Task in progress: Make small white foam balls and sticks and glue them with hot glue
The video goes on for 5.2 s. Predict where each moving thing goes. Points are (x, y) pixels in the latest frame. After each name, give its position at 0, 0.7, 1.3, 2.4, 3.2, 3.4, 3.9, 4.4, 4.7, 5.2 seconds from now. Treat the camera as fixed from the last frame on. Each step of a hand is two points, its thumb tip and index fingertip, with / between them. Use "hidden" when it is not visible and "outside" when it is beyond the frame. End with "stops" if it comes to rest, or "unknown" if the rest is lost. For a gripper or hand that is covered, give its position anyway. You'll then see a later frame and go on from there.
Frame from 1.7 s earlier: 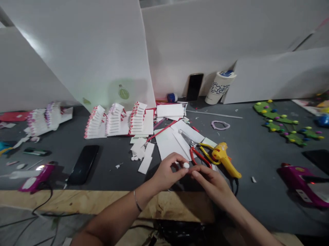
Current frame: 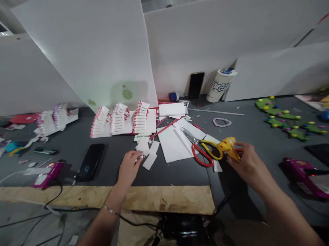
small white foam ball: (141, 157) (139, 159) (136, 162) stops
yellow hot glue gun: (229, 148) (239, 150) stops
scissors with red and yellow handles: (199, 146) (199, 146) (199, 146) (202, 146) (215, 152) (218, 149) (210, 138) (215, 134) (215, 139) (215, 139)
long white foam strip: (182, 141) (182, 141) (182, 141) (182, 141) (194, 137) (194, 131) (195, 143) (182, 149) (181, 170) (180, 186)
white foam scrap: (215, 159) (216, 160) (211, 129) (208, 127) (208, 127) (208, 127) (208, 127) hidden hidden hidden
left hand: (140, 158)/(142, 156) (151, 160)/(152, 163) (177, 150)/(175, 158) (189, 151)/(194, 149) (192, 126)/(192, 129) (188, 121)/(188, 125) (192, 151)/(190, 149) (177, 147)/(172, 147) (168, 169)/(163, 163) (168, 185)/(173, 183)
right hand: (229, 156)/(235, 144) (217, 168)/(222, 171) (214, 134)/(214, 137) (211, 154)/(212, 148) (230, 166)/(228, 160) (233, 163)/(234, 159) (221, 147)/(220, 144) (206, 147)/(206, 138) (192, 176)/(187, 173) (195, 184)/(188, 183)

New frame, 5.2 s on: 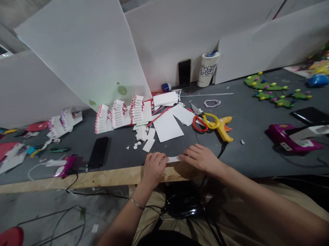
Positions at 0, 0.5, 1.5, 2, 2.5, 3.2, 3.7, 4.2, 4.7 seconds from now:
long white foam strip: (173, 159) (172, 156) (173, 155) (173, 156) (174, 153) stops
left hand: (164, 162)/(168, 160) (158, 162)/(161, 161) (157, 159)/(155, 163) (160, 164)/(159, 161) (159, 160)/(160, 161) (160, 156)/(160, 160) (160, 156)/(157, 160) (160, 156)/(157, 160) (162, 159)/(170, 154)
right hand: (185, 157)/(181, 158) (190, 155)/(186, 157) (189, 152)/(194, 155) (190, 153)/(190, 155) (191, 152)/(191, 154) (190, 150)/(191, 152) (189, 150)/(194, 153) (190, 150)/(196, 153) (188, 153)/(182, 153)

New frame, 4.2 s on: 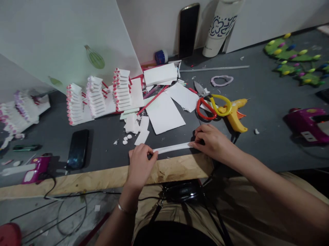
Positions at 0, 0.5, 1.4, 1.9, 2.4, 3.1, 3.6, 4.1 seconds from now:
left hand: (155, 153)/(152, 157) (158, 156)/(167, 150) (156, 162)/(163, 152) (161, 154)/(159, 153) (162, 152)/(160, 153) (172, 152)/(171, 152) (165, 151)/(164, 151) (159, 151)/(158, 153)
right hand: (191, 143)/(198, 146) (190, 148)/(183, 148) (199, 153)/(187, 150) (196, 145)/(195, 149) (192, 147)/(189, 146) (191, 148)/(187, 148) (191, 145)/(191, 148) (192, 147)/(195, 147)

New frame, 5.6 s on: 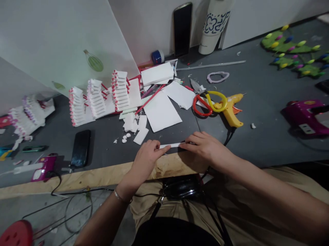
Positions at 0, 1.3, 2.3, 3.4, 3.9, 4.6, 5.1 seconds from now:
left hand: (159, 151)/(170, 146) (167, 148)/(165, 149) (157, 151)/(159, 150) (157, 145)/(153, 148) (153, 146)/(153, 147) (155, 149)/(161, 143) (174, 163)/(172, 146)
right hand: (188, 149)/(180, 147) (184, 143)/(186, 149) (188, 144)/(188, 147) (186, 140)/(191, 142) (185, 146)/(174, 145) (184, 146)/(173, 146) (189, 143)/(179, 143)

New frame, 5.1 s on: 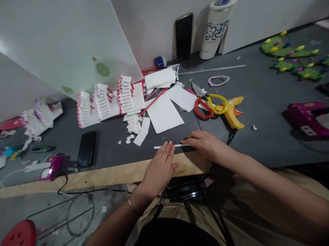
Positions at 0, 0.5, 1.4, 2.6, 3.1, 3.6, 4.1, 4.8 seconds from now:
long white foam strip: (174, 146) (176, 145) (177, 144) (180, 140) (186, 129) (183, 133) (187, 142) (189, 127)
left hand: (177, 164)/(174, 147) (177, 163)/(175, 147) (170, 155)/(174, 146) (173, 141)/(173, 141) (181, 131)/(182, 140) (185, 133)/(184, 140) (193, 134)/(192, 138) (191, 126)/(192, 134)
right hand: (191, 144)/(181, 144) (195, 144)/(193, 145) (194, 141)/(194, 142) (188, 141)/(185, 143) (191, 135)/(185, 133) (190, 127)/(191, 129) (191, 126)/(196, 130) (194, 121)/(195, 128)

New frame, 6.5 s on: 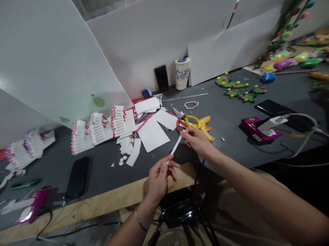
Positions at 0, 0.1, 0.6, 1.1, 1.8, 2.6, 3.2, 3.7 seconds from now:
long white foam strip: (176, 146) (175, 147) (176, 144) (176, 149) (176, 151) (179, 153) (179, 154) (174, 150)
left hand: (166, 162)/(173, 157) (164, 161)/(173, 159) (168, 162)/(173, 157) (173, 173)/(177, 168) (174, 176)/(180, 171) (176, 176)/(180, 177) (179, 186)/(187, 183) (175, 161)/(176, 156)
right hand: (179, 132)/(186, 138) (179, 132)/(186, 138) (180, 130)/(185, 136) (180, 131)/(186, 137) (175, 135)/(180, 140) stops

